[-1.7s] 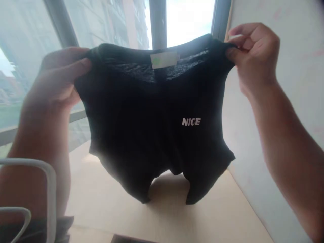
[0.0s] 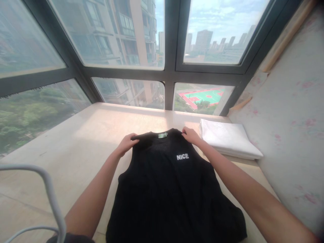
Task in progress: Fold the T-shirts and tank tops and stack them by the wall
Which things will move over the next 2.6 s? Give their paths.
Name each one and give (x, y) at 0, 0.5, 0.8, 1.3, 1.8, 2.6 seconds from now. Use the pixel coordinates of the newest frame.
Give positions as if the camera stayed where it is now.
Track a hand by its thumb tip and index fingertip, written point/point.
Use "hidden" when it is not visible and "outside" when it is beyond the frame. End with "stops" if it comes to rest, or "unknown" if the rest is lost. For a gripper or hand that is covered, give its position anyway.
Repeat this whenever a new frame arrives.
black NICE tank top: (166, 196) (167, 197) (167, 191) (164, 154) (162, 152) (166, 151)
left hand: (140, 140)/(139, 140) (129, 137)/(128, 135) unknown
right hand: (184, 134)/(182, 133) (210, 129)/(205, 131) (206, 124)/(198, 120) (185, 109)/(182, 100) (227, 181)/(225, 176) (230, 155)/(228, 149)

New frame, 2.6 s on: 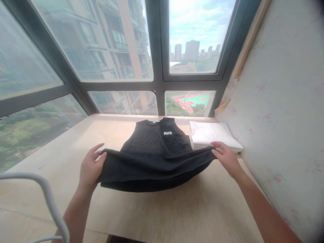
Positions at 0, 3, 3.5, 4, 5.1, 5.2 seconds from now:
black NICE tank top: (158, 152) (146, 93) (155, 154) (157, 156) (157, 170) (157, 169)
left hand: (108, 154)/(104, 147) (16, 133)/(31, 130) (90, 208)/(96, 202) (98, 207)/(95, 200) (90, 222)/(84, 231) (92, 217)/(87, 219)
right hand: (213, 151)/(212, 146) (240, 69)/(231, 65) (214, 193)/(209, 187) (218, 198)/(215, 190) (224, 212)/(221, 203) (222, 204)/(219, 197)

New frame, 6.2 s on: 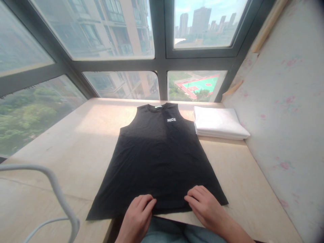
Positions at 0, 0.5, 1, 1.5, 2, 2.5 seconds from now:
left hand: (147, 205)/(156, 202) (147, 211)/(155, 208) (142, 217)/(153, 213) (148, 216)/(154, 214) (238, 213)/(228, 201) (230, 207)/(227, 196)
right hand: (192, 202)/(185, 202) (194, 205)/(190, 209) (207, 212)/(194, 208) (231, 205)/(219, 202) (220, 173)/(215, 170) (186, 122)/(187, 121)

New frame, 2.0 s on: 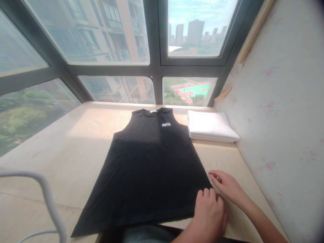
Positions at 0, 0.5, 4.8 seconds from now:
black NICE tank top: (151, 159) (150, 158) (144, 168)
left hand: (229, 215)/(220, 204) (221, 210)/(219, 199) unknown
right hand: (212, 176)/(207, 173) (180, 126)/(180, 125) (164, 111)/(161, 110)

